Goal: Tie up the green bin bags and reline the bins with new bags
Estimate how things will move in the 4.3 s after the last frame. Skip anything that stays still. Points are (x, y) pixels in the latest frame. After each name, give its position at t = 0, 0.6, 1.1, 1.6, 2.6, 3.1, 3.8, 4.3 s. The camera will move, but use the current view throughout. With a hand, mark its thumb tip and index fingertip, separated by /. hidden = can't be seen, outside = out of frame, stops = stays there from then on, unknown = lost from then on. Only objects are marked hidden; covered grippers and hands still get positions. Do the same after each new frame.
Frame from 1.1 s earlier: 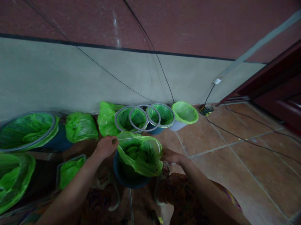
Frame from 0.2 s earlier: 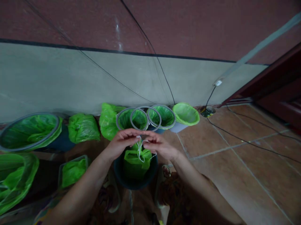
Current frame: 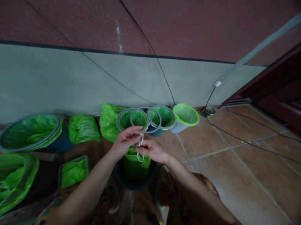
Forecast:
left hand: (141, 137)/(142, 129) (140, 144)/(142, 148) (145, 148)/(144, 156) (138, 149)/(143, 152) (135, 145)/(134, 149) (141, 140)/(137, 146) (144, 145)/(143, 147) (139, 146)/(142, 146)
right hand: (135, 150)/(138, 153) (157, 133)/(152, 129) (146, 137)/(146, 135) (144, 146)/(141, 145) (154, 140)/(152, 144) (144, 143)/(149, 149) (140, 146)/(140, 149) unknown

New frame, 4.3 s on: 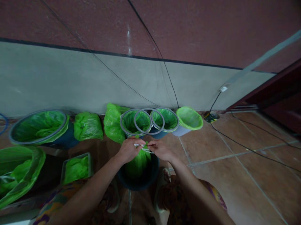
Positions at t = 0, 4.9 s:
filled green drawstring bin bag: (138, 162) (86, 123)
left hand: (142, 146)/(146, 146) (95, 127)/(100, 122)

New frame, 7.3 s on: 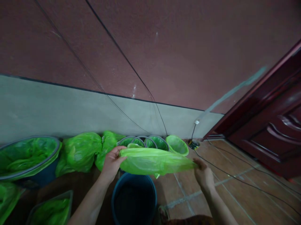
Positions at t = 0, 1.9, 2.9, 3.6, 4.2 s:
new empty green bin bag: (156, 162) (171, 166) (182, 143) (206, 161) (241, 172)
left hand: (128, 157)/(127, 150) (143, 168)/(137, 169) (155, 177)/(157, 180) (158, 189)/(163, 177) (158, 177)/(158, 170)
right hand: (193, 165)/(191, 159) (186, 154)/(183, 148) (165, 169)/(161, 167) (276, 164)/(265, 164) (300, 205)/(279, 193)

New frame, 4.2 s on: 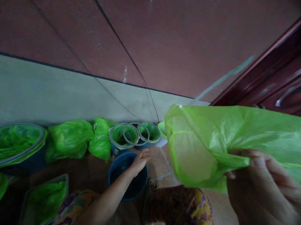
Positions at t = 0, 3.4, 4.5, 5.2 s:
new empty green bin bag: (216, 142) (201, 183) (136, 169) (120, 182)
left hand: (149, 156)/(150, 151) (155, 165)/(154, 164) (83, 155)/(98, 149) (100, 202)/(96, 201)
right hand: (251, 159)/(240, 154) (245, 156)/(242, 159) outside (145, 169)/(142, 167)

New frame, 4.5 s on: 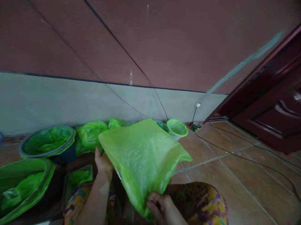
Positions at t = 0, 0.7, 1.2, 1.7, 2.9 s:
new empty green bin bag: (143, 159) (131, 171) (129, 183) (137, 165) (138, 165)
left hand: (101, 147)/(112, 143) (116, 184)/(113, 184) unknown
right hand: (148, 204)/(151, 213) (152, 161)/(150, 160) (151, 157)/(150, 157) (161, 143)/(160, 143) unknown

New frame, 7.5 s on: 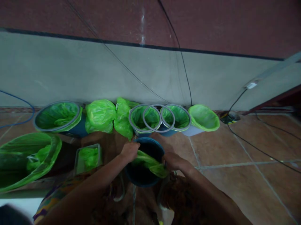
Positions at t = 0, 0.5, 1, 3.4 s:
new empty green bin bag: (150, 163) (148, 166) (145, 161) (145, 157)
left hand: (135, 153)/(139, 150) (137, 150)/(140, 141) (131, 149)/(132, 145) (144, 137)/(144, 137)
right hand: (167, 167)/(162, 164) (152, 151)/(152, 155) (162, 153)/(161, 145) (154, 155)/(156, 157)

